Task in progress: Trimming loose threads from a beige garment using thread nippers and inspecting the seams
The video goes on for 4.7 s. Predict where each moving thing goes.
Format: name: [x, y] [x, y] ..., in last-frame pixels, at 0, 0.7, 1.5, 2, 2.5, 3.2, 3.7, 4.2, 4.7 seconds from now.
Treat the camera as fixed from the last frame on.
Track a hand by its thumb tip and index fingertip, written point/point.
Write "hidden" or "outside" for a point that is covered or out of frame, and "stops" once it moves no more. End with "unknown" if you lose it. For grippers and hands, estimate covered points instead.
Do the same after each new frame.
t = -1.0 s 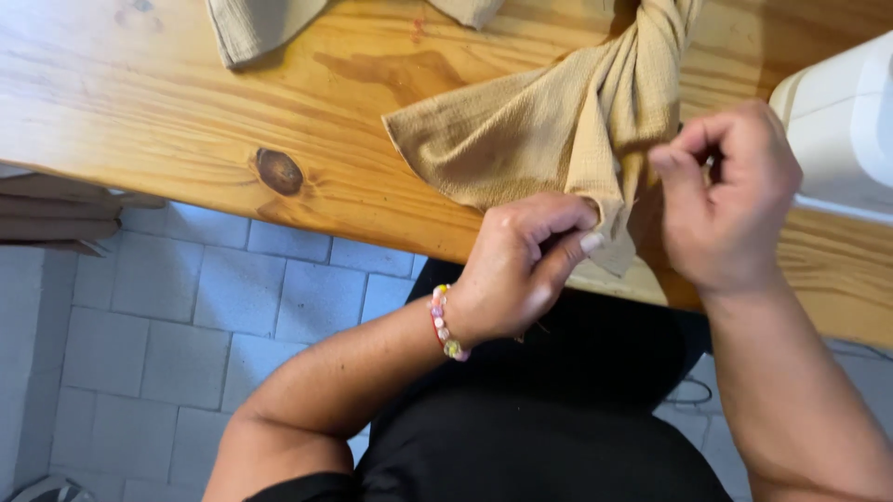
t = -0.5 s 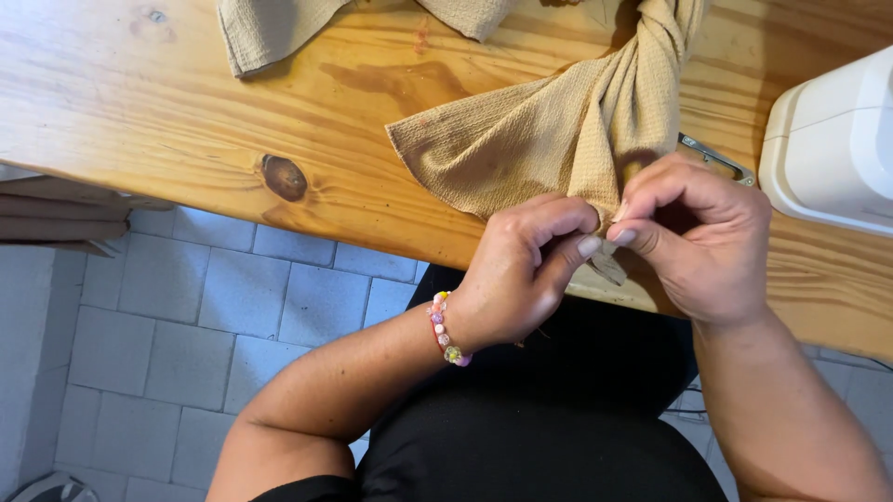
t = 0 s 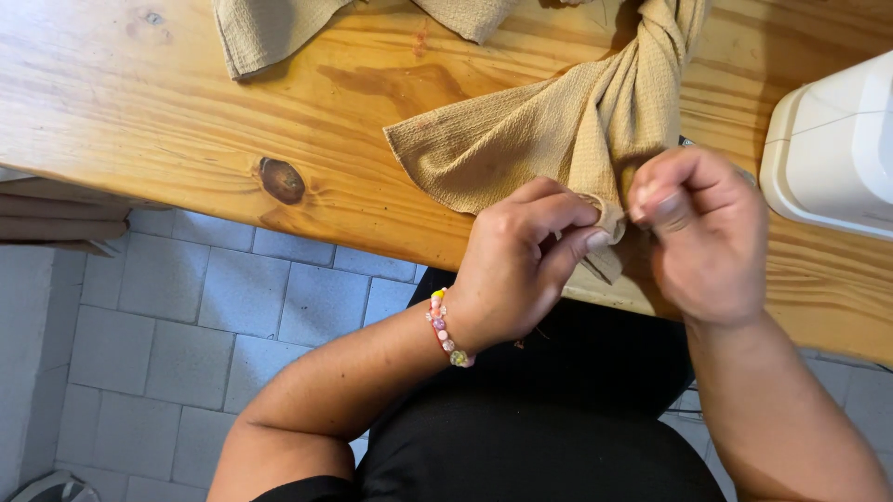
left hand: [606, 233]/[597, 236] [600, 232]/[592, 241] [592, 228]/[590, 236] [597, 233]/[581, 253] [585, 232]/[580, 245] [589, 229]/[583, 241] [596, 228]/[590, 242] [593, 229]/[590, 240] [600, 232]/[594, 242]
right hand: [654, 190]/[655, 203] [606, 219]/[635, 214] [600, 238]/[629, 213] [601, 216]/[632, 209] [645, 155]/[671, 163] [596, 228]/[622, 218] [591, 217]/[613, 206] [607, 220]/[631, 225] [630, 224]/[641, 219]

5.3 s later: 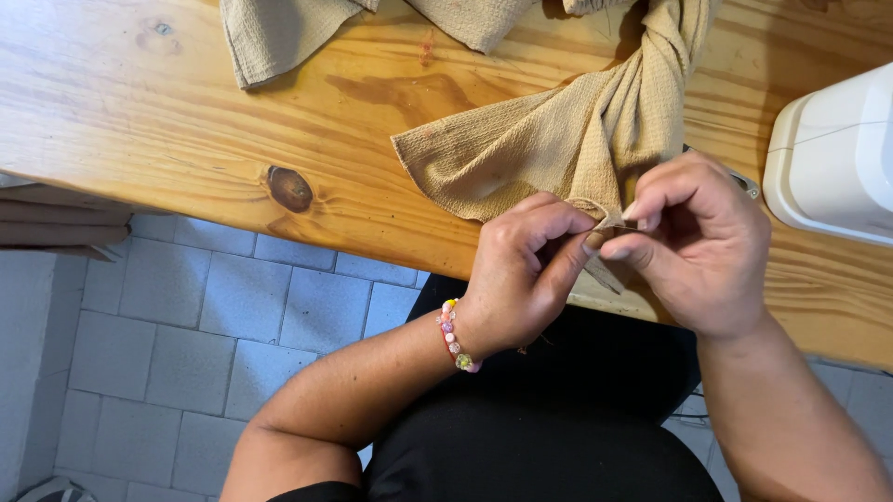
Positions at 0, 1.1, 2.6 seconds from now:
left hand: [596, 235]/[593, 248] [601, 254]/[592, 263] [600, 258]/[593, 266]
right hand: [606, 247]/[640, 221] [635, 173]/[662, 173] [600, 192]/[623, 196]

